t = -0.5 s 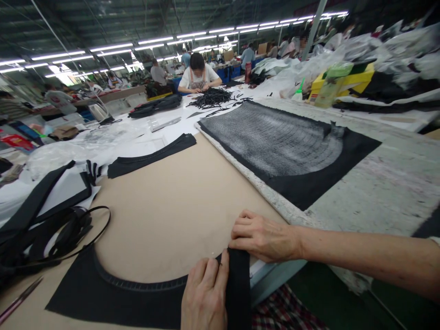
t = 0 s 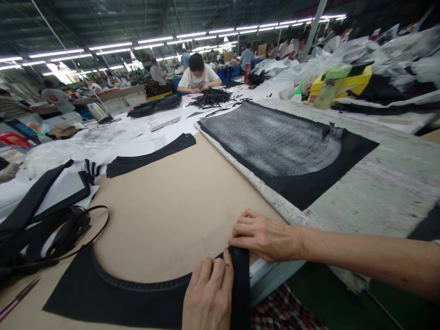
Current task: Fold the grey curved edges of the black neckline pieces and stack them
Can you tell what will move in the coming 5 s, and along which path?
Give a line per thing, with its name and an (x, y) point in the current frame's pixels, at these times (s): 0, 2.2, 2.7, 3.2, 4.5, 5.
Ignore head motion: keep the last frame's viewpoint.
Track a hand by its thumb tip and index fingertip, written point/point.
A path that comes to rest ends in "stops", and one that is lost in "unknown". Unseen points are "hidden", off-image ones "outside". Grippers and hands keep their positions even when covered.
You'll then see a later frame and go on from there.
black neckline piece: (148, 308) (123, 323) (141, 301) (175, 208) (152, 158) (165, 161)
thin black strip: (148, 288) (139, 295) hidden hidden hidden hidden
left hand: (221, 276)/(230, 253) (184, 304)/(193, 280) (148, 298)/(151, 273) unknown
right hand: (244, 245)/(230, 247) (228, 281)/(206, 286) unknown

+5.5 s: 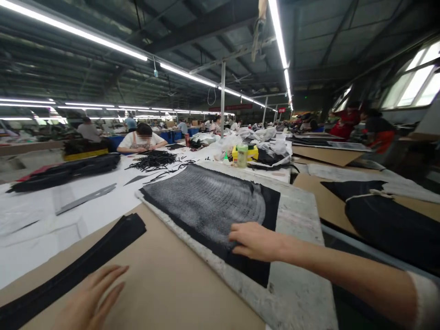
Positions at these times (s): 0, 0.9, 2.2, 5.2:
black neckline piece: (268, 229) (270, 225) (294, 179) hidden
right hand: (231, 254)/(231, 249) (260, 245)/(258, 249) (317, 141)/(310, 142) unknown

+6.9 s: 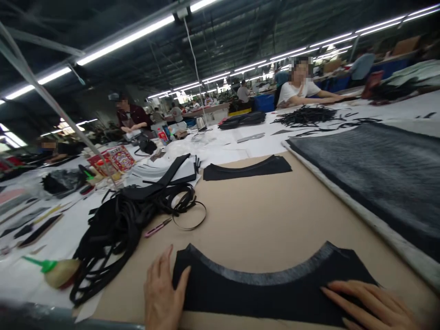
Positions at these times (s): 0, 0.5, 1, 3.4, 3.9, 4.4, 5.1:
black neckline piece: (268, 298) (260, 290) stops
thin black strip: (195, 228) (196, 224) (245, 225) hidden hidden outside (260, 302)
left hand: (183, 267)/(172, 249) (186, 232)/(193, 227) (231, 231)/(241, 233) unknown

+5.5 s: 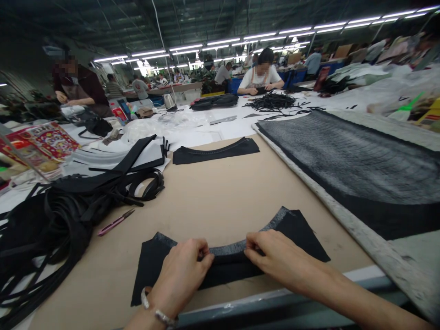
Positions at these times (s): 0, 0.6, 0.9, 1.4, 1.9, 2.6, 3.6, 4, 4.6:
black neckline piece: (230, 265) (230, 265) (230, 265) (230, 264) (232, 263) (235, 262) (239, 257) (241, 256) (242, 260)
thin black strip: (229, 258) (229, 254) (228, 255) (230, 254) (230, 253) (231, 254) (234, 253) stops
left hand: (209, 255)/(208, 265) (208, 251)/(208, 259) (208, 252)/(208, 259) (211, 252)/(210, 260) (212, 251)/(211, 260) (215, 253)/(228, 244) (225, 267)/(247, 253) (230, 266)/(249, 255) (236, 261)/(257, 248)
right hand: (249, 246)/(253, 260) (248, 245)/(250, 252) (248, 243)/(250, 252) (249, 242)/(251, 250) (249, 242)/(252, 249) (249, 245)/(253, 245) (270, 237)/(270, 239) (269, 237)/(270, 238) (282, 226)/(283, 222)

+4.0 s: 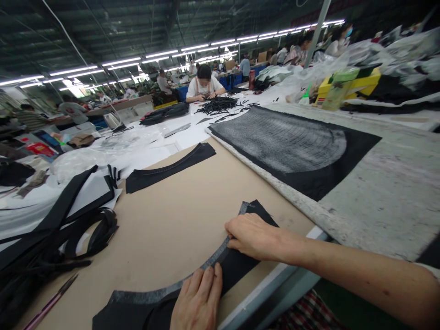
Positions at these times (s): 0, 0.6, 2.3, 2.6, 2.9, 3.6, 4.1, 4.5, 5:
black neckline piece: (210, 275) (210, 279) (223, 261) (218, 265) (207, 283) (204, 284) (206, 281) stops
thin black strip: (205, 271) (207, 273) (220, 259) (214, 262) (197, 280) (193, 282) (200, 278) (202, 275) (203, 273)
left hand: (204, 290)/(220, 267) (209, 281)/(226, 256) unknown
right hand: (233, 240)/(236, 240) (242, 223)/(243, 219) (249, 212)/(247, 210) (246, 211)/(246, 211) (232, 216)/(231, 219) (203, 289)/(190, 304) (203, 288)/(185, 302) (203, 288)/(184, 299) (198, 293)/(175, 308)

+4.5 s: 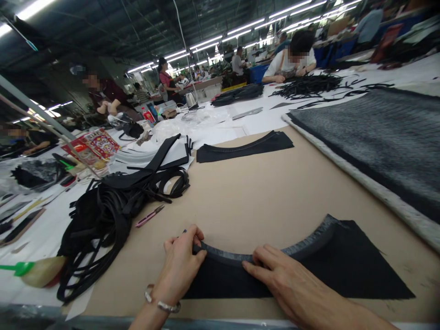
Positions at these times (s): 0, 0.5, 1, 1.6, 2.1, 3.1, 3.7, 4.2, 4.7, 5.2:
black neckline piece: (272, 274) (274, 276) (268, 275) (266, 275) (268, 274) hidden hidden hidden (263, 258) (270, 277)
thin black strip: (265, 266) (267, 265) (265, 263) (264, 263) (266, 263) hidden hidden hidden (263, 257) (268, 266)
left hand: (199, 251)/(203, 241) (200, 252)/(203, 241) (185, 242)/(187, 235) stops
right hand: (265, 278)/(243, 275) (262, 280)/(237, 277) (229, 285)/(212, 269) (222, 282)/(209, 261) (219, 280)/(208, 259) unknown

